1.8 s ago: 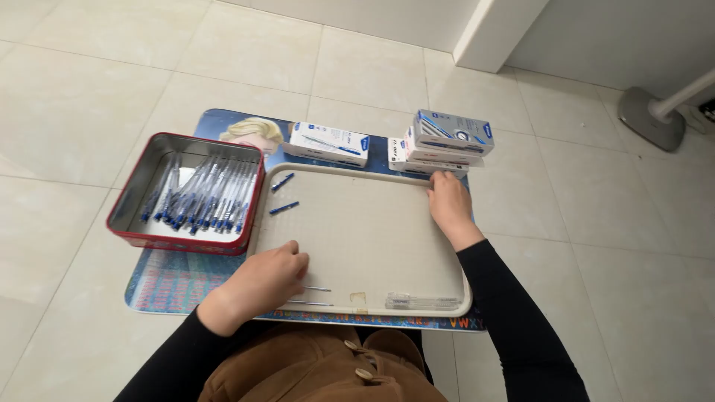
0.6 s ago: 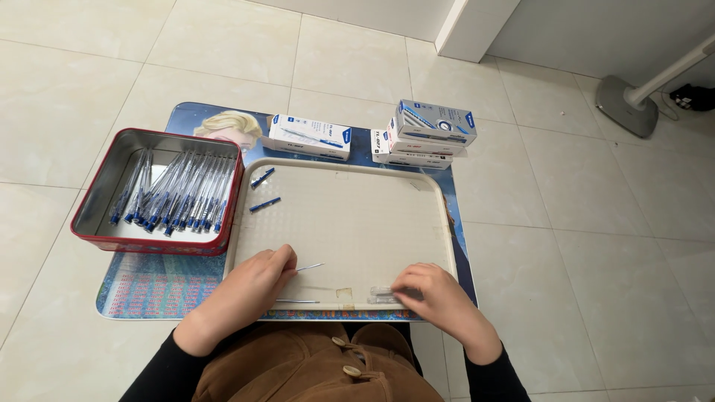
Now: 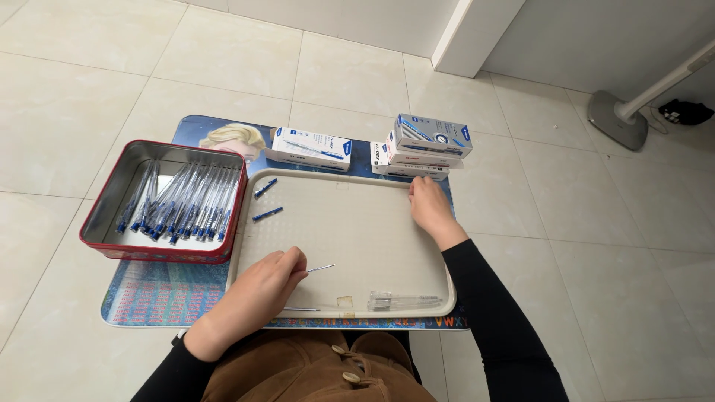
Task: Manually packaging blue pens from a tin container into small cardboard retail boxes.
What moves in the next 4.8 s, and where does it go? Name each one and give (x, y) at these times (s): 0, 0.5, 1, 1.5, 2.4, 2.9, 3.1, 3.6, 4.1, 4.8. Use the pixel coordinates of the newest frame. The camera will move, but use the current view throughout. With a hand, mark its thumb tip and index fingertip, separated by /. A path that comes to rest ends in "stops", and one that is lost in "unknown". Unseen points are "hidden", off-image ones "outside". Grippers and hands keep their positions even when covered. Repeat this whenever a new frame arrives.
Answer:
thin ink refill: (311, 270) (342, 270) (345, 269) (349, 279) (341, 282) (347, 277) (356, 276) hidden hidden hidden
clear pen barrel: (404, 297) (404, 297) (404, 297) (404, 297) (395, 280) (394, 278) (388, 275) (399, 254) (392, 262) (382, 266)
blue pen clicker: (267, 214) (267, 214) (267, 214) (267, 214) (267, 214) (267, 214) (267, 214) (267, 214) (272, 210) (343, 256)
left hand: (303, 273)/(294, 276) (314, 275)/(331, 269) (315, 277)/(335, 269) (340, 283)/(336, 283) (328, 285)/(326, 285) (328, 275)/(331, 280) (323, 276)/(334, 279) (257, 231)/(269, 224) (258, 233)/(262, 226) (334, 253)/(334, 260)
right hand: (413, 196)/(413, 196) (372, 266)/(366, 270) (371, 271)/(361, 271) (377, 287)/(370, 272) (399, 291)/(396, 287) (397, 287)/(394, 284) (391, 285)/(390, 279) (399, 263)/(399, 256) (389, 267)/(389, 261) (378, 272)/(379, 263)

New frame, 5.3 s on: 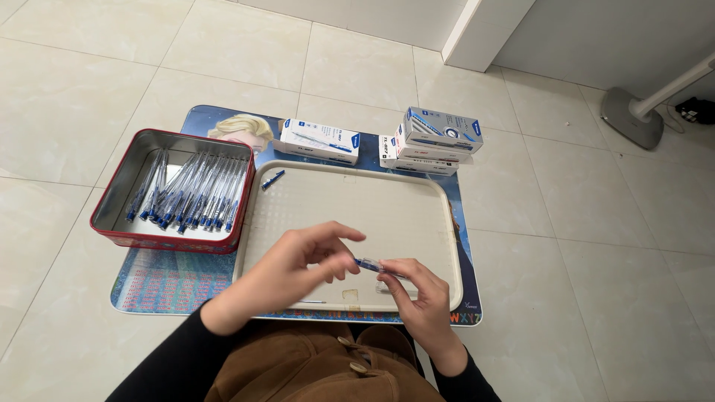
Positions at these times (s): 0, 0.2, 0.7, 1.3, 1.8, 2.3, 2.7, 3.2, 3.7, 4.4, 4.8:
thin ink refill: (305, 301) (305, 301) (305, 301) (305, 301) (295, 302) (336, 265) (362, 268) hidden hidden hidden hidden
clear pen barrel: (385, 270) (382, 278) (366, 278) (170, 199) hidden hidden hidden hidden hidden hidden hidden
clear pen barrel: (392, 289) (394, 290) (399, 292) (402, 293) (410, 283) (402, 272) (396, 278) (416, 260) (409, 261) (394, 262) (392, 263)
blue pen clicker: (364, 264) (363, 273) (337, 279) hidden hidden hidden hidden hidden hidden hidden hidden
blue pen clicker: (273, 179) (273, 179) (273, 179) (273, 179) (273, 179) (273, 179) (273, 179) hidden hidden (359, 246) (360, 250)
left hand: (348, 261)/(364, 244) (355, 266)/(368, 258) (346, 282)/(347, 281) (180, 215)/(167, 213) (279, 309)/(270, 304) (313, 267)/(319, 262) (339, 267)/(340, 262) (281, 190)/(280, 182) (280, 206)/(284, 199) (350, 244)/(351, 249) (349, 250)/(350, 254)
right hand: (383, 277)/(379, 265) (379, 287)/(379, 267) (368, 284)/(363, 274) (402, 301)/(401, 287) (407, 288)/(407, 285) (398, 288)/(401, 277) (391, 291)/(391, 281) (408, 264)/(411, 251) (401, 266)/(405, 254) (385, 266)/(388, 256) (385, 269)/(385, 259)

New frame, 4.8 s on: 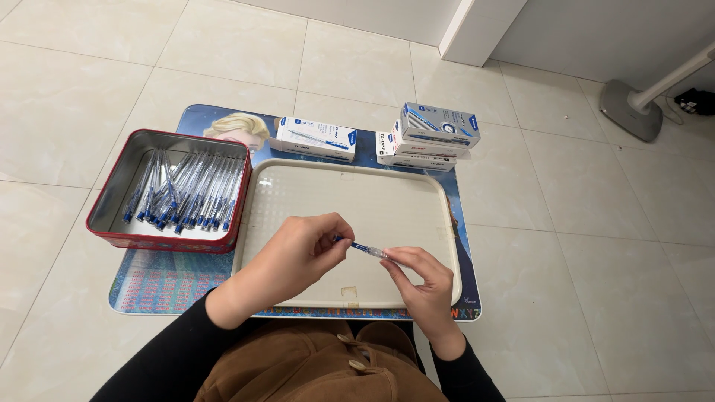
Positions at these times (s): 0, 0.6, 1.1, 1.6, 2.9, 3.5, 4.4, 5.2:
white cardboard pen box: (315, 138) (315, 138) (315, 138) (315, 138) (308, 128) (282, 102) (333, 151) (335, 151)
blue pen clicker: (356, 245) (360, 250) (371, 253) (365, 263) hidden hidden hidden hidden
clear blue ballpoint pen: hidden hidden hidden hidden hidden (172, 193) (348, 185) (340, 190)
left hand: (346, 245)/(347, 249) (347, 250)/(356, 250) (361, 254)/(365, 238) (357, 261)/(367, 258) (194, 205)/(178, 196) (180, 198)/(168, 211) (309, 192)/(297, 168) (202, 188)/(204, 191)
right hand: (383, 263)/(383, 253) (380, 266)/(380, 256) (380, 267)/(382, 255) (374, 272)/(375, 261) (329, 167)/(323, 145) (307, 141)/(294, 118) (342, 196)/(362, 180) (342, 193)/(363, 180)

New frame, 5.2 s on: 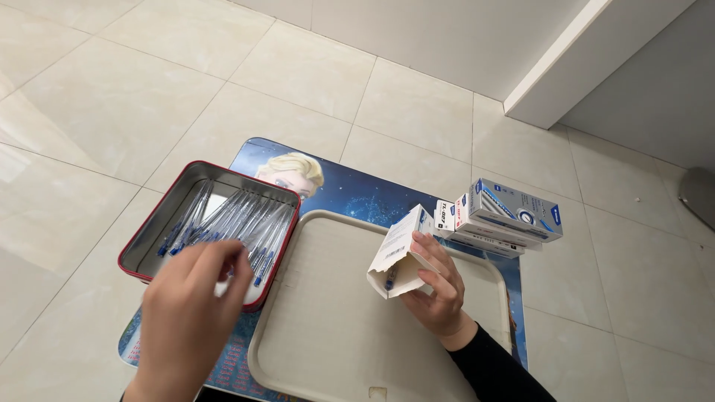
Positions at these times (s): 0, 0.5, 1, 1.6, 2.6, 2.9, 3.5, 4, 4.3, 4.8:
white cardboard pen box: (401, 251) (398, 258) (403, 254) (403, 257) (402, 269) (372, 279) (359, 320) (370, 298) (377, 287) (383, 285)
clear blue ballpoint pen: (228, 276) (375, 295) hidden hidden hidden hidden hidden hidden hidden hidden
clear blue ballpoint pen: hidden hidden hidden hidden hidden hidden hidden hidden (257, 236) (298, 284)
left hand: (239, 254)/(239, 258) (356, 323)/(364, 317) (371, 289)/(385, 278) (264, 246)/(252, 252) (280, 252)/(261, 246) (367, 301)/(366, 274) (357, 278)/(359, 287) (252, 263)/(235, 256) (247, 267)/(231, 263) (257, 303)/(255, 311)
right hand: (390, 278)/(421, 276) (388, 285)/(419, 281) (385, 280)/(420, 281) (396, 282)/(430, 279) (372, 289)/(417, 278) (393, 329)/(381, 283) (364, 359)/(380, 254) (365, 324)/(377, 266) (372, 314)/(385, 256) (373, 314)/(389, 251)

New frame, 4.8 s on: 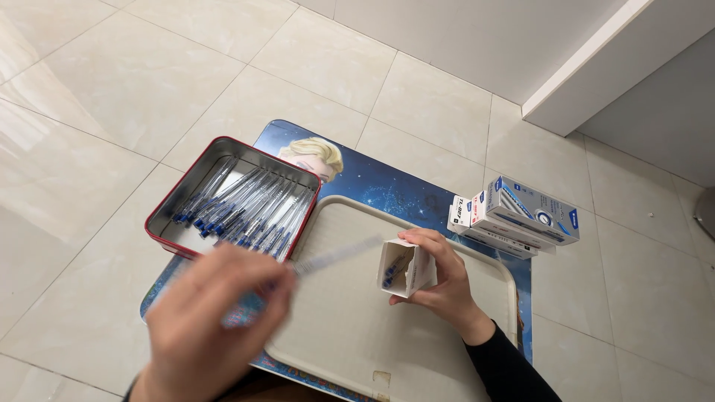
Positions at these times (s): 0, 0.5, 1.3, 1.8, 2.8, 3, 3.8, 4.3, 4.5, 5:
clear blue ballpoint pen: hidden hidden hidden hidden hidden (264, 216) (392, 313) hidden hidden hidden
clear blue ballpoint pen: hidden hidden hidden hidden hidden hidden hidden hidden (282, 220) (281, 202)
left hand: (286, 274)/(284, 281) (371, 291)/(376, 274) (276, 230)/(266, 233) (258, 240)/(238, 239) (264, 220)/(249, 221) (263, 247)/(236, 244) (373, 378)/(385, 345) (275, 237)/(258, 243) (268, 247)/(247, 245) (264, 229)/(255, 235)
right hand: (387, 301)/(407, 240) (374, 306)/(389, 251) (378, 308)/(395, 246) (383, 302)/(402, 241) (383, 305)/(401, 244) (383, 306)/(401, 243) (389, 304)/(422, 251) stops

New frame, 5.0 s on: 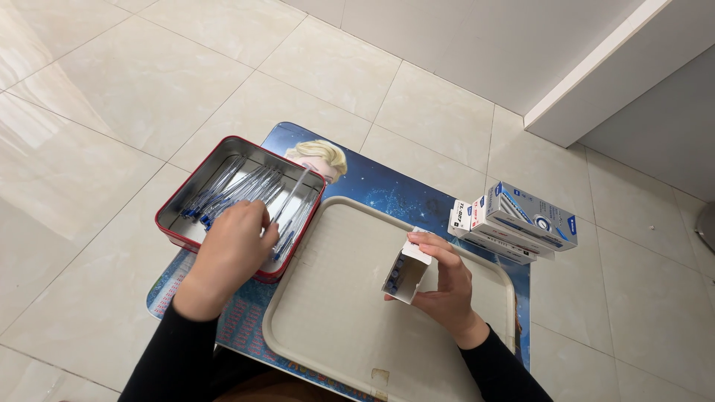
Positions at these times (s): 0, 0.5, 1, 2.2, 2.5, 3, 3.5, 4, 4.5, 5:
clear blue ballpoint pen: (287, 201) (371, 283) hidden hidden hidden hidden hidden hidden hidden hidden
clear blue ballpoint pen: hidden hidden hidden hidden hidden (267, 193) (301, 215) hidden hidden hidden
clear blue ballpoint pen: hidden hidden hidden hidden hidden hidden hidden (256, 220) (264, 205) (343, 279)
left hand: (270, 226)/(261, 232) (390, 290)/(390, 283) (398, 297)/(376, 279) (370, 327)/(369, 309) (404, 317)/(403, 283) (271, 227)/(253, 219) (311, 234)/(306, 231) (413, 318)/(415, 288) (254, 233)/(238, 227) (340, 305)/(336, 290)
right hand: (385, 299)/(421, 250) (389, 290)/(418, 253) (388, 298)/(414, 251) (388, 292)/(422, 251) (397, 283)/(423, 252) (383, 299)/(421, 251) (387, 302)/(424, 252) (395, 291)/(423, 254) (384, 304)/(421, 254) (386, 304)/(422, 252)

